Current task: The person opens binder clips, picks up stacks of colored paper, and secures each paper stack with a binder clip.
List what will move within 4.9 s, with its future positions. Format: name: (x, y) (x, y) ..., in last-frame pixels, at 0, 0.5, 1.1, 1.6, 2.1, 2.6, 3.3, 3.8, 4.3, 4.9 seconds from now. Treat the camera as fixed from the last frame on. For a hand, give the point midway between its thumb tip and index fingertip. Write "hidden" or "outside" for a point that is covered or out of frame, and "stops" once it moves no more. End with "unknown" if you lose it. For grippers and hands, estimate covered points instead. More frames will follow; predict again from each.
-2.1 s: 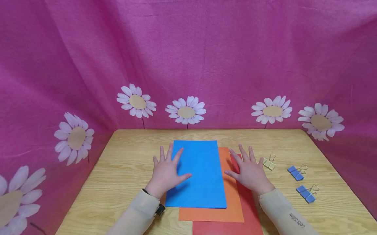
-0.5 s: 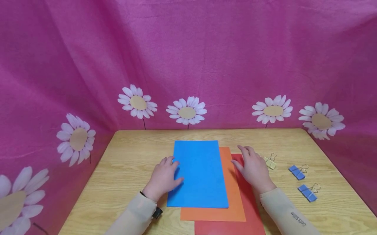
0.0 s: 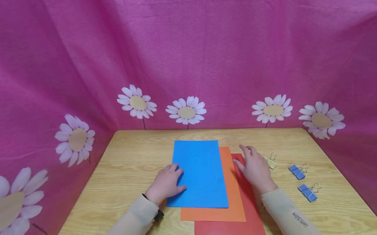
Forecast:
right hand: (237, 152) (238, 152) (241, 151) (256, 146) (270, 147) (270, 152) (271, 153) (272, 154) (271, 154) (268, 157)

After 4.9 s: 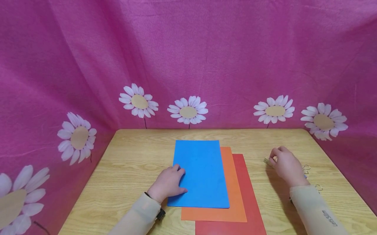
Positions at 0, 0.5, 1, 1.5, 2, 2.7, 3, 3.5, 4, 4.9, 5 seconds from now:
left hand: (189, 179) (189, 179) (189, 179) (189, 179) (189, 179) (189, 179) (189, 179) (189, 178) (188, 178) (184, 162) (183, 160)

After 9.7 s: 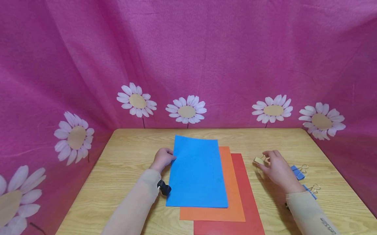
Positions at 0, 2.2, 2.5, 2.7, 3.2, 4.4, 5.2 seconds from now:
yellow binder clip: (259, 161) (254, 161) (254, 160) (254, 161) (251, 159) (230, 152) (225, 145)
right hand: (259, 157) (255, 158) (255, 158) (255, 158) (252, 156) (233, 150) (228, 143)

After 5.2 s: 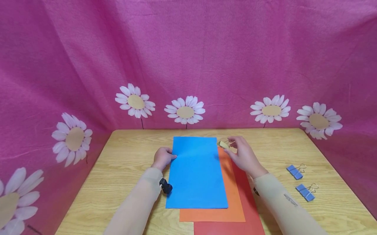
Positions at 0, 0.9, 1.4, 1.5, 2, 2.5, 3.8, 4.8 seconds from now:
yellow binder clip: (224, 145) (205, 141) (195, 140) (195, 140) (192, 138) (190, 138) (188, 137) (188, 140)
right hand: (227, 143) (209, 140) (200, 139) (199, 139) (197, 136) (195, 135) (193, 134) (192, 137)

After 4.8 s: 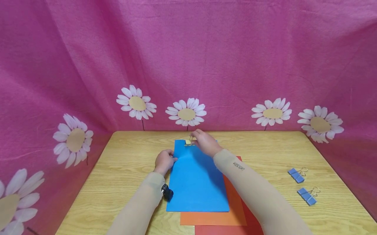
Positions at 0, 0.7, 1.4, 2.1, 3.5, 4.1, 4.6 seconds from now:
right hand: (193, 139) (193, 139) (192, 136) (194, 139) (218, 178) (221, 183) (224, 183)

